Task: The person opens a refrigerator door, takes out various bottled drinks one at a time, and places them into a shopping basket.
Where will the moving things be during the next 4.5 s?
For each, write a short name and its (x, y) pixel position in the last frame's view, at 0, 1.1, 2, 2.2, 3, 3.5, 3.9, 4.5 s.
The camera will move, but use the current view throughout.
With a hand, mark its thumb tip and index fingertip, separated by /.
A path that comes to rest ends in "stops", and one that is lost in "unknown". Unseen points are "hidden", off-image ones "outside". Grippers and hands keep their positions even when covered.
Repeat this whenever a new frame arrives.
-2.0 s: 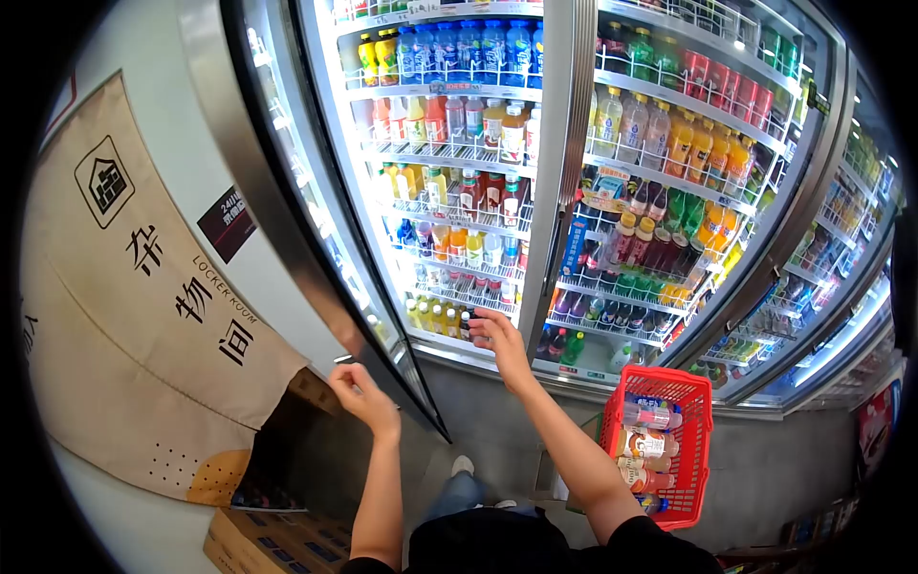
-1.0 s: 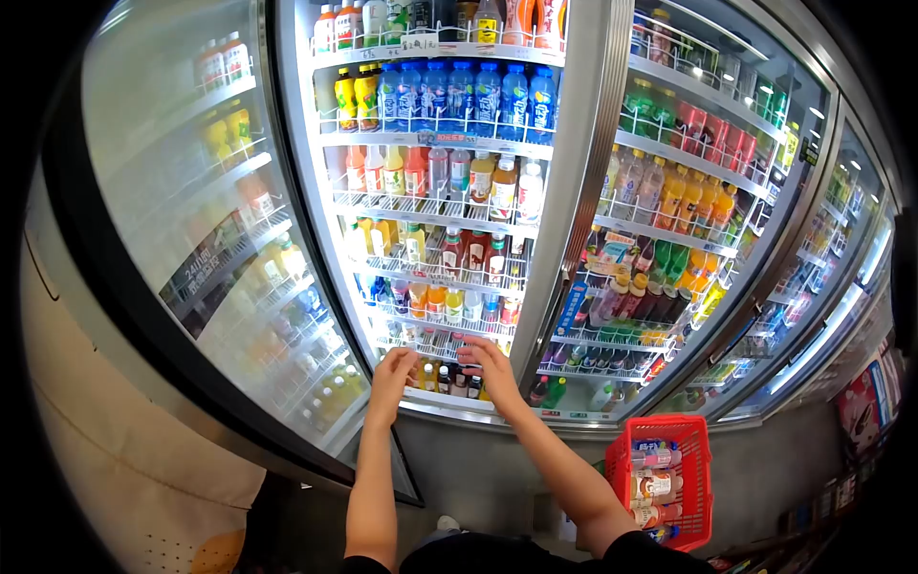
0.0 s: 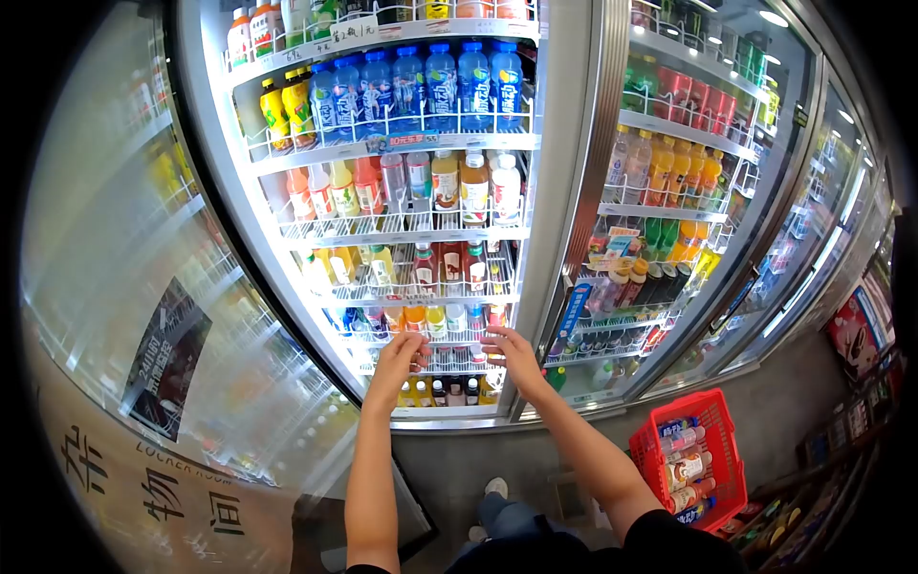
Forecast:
amber tea bottle with white cap and white-yellow label: (475, 188) (471, 188) (475, 186) (474, 182) (459, 228) (467, 253) (487, 278) (498, 351)
left hand: (417, 338)/(426, 343) (449, 198)/(451, 184) (465, 196)/(463, 175) (466, 198)/(459, 168) (461, 248)/(441, 223) (462, 279)/(448, 257) (480, 306)/(470, 283) (485, 376)/(482, 349)
right hand: (498, 341)/(488, 334) (482, 207)/(485, 190) (486, 205)/(486, 186) (486, 203)/(487, 181) (472, 247)/(479, 214) (479, 274)/(485, 240) (498, 304)/(506, 271) (502, 376)/(510, 351)

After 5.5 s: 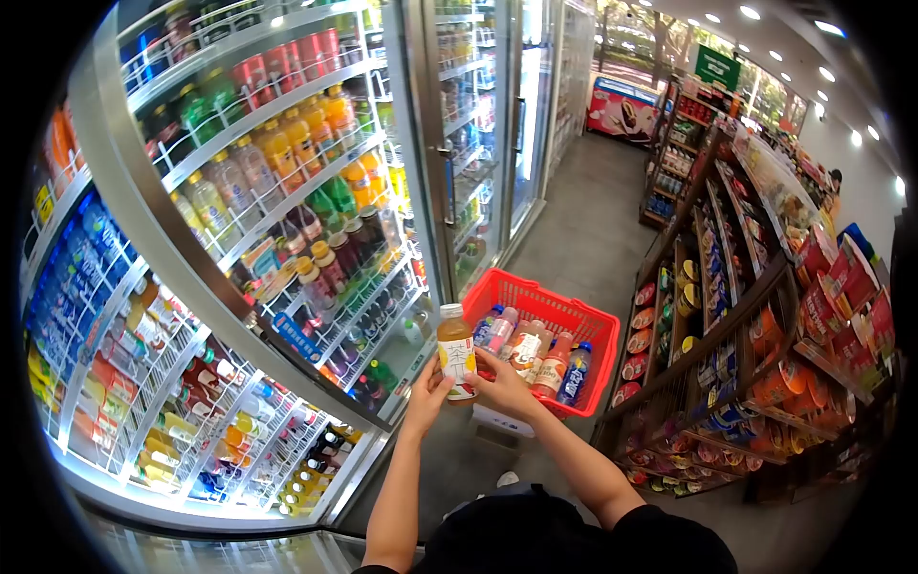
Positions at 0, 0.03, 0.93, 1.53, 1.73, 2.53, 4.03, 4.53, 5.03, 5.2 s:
glass refrigerator door: (215, 552) (215, 552) (215, 552) (215, 552) (215, 552) (215, 552) (126, 400) (162, 441) (191, 521) (197, 553)
amber tea bottle with white cap and white-yellow label: (456, 353) (464, 351) (548, 350) stops
left hand: (452, 379)/(442, 354) (460, 376)/(450, 351) (545, 350)/(544, 341) (542, 342)/(536, 331) (531, 326)/(529, 319) (331, 376)/(325, 368) (238, 351)/(258, 372) (274, 418)/(295, 440) (332, 547)/(341, 554) (359, 556)/(358, 562)
right hand: (467, 378)/(469, 348) (475, 376)/(478, 346) (557, 354)/(561, 349) (562, 335)/(574, 335) (568, 324)/(569, 318) (388, 340)/(377, 339) (340, 380)/(330, 382) (363, 398)/(352, 403) (360, 479)/(349, 485) (358, 480)/(347, 485)

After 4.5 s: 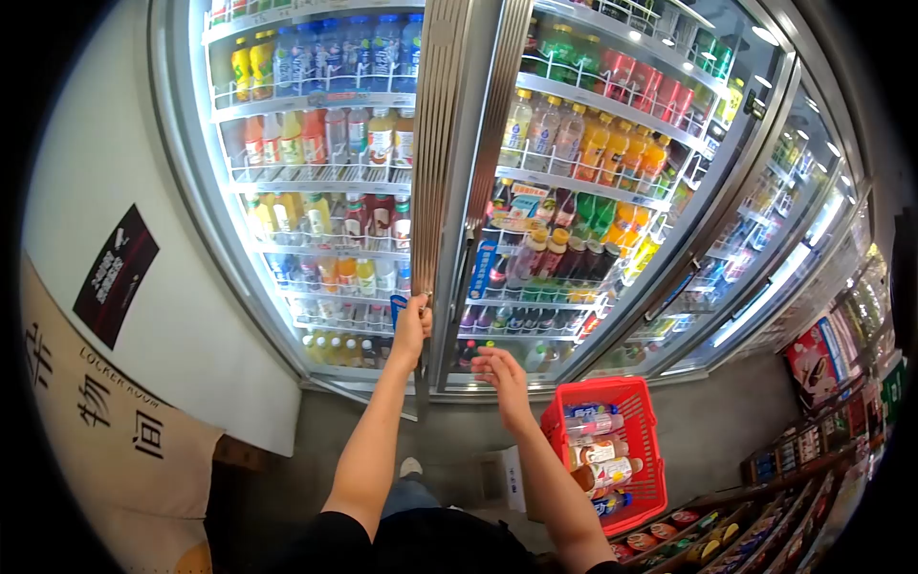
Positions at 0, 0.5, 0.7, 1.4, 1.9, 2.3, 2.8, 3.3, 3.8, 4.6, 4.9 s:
glass refrigerator door: (330, 208) (261, 295) (226, 335) (199, 262) (94, 275) (129, 236) stops
left hand: (421, 295)/(414, 324) (344, 406)/(341, 416) (362, 435)/(355, 437) (322, 358)/(328, 362) (231, 382)/(231, 376) (328, 289)/(340, 297) (274, 293)/(285, 298) (299, 230)/(308, 238) (343, 191)/(351, 194) (404, 131)/(415, 137) (405, 133)/(420, 142)
right hand: (494, 358)/(481, 351) (423, 397)/(409, 390) (422, 396)/(408, 389) (419, 362)/(406, 353) (374, 353)/(362, 347) (376, 328)/(367, 319) (339, 307)/(333, 302) (355, 244)/(353, 235) (404, 195)/(417, 185) (430, 165)/(448, 146) (427, 166)/(439, 143)

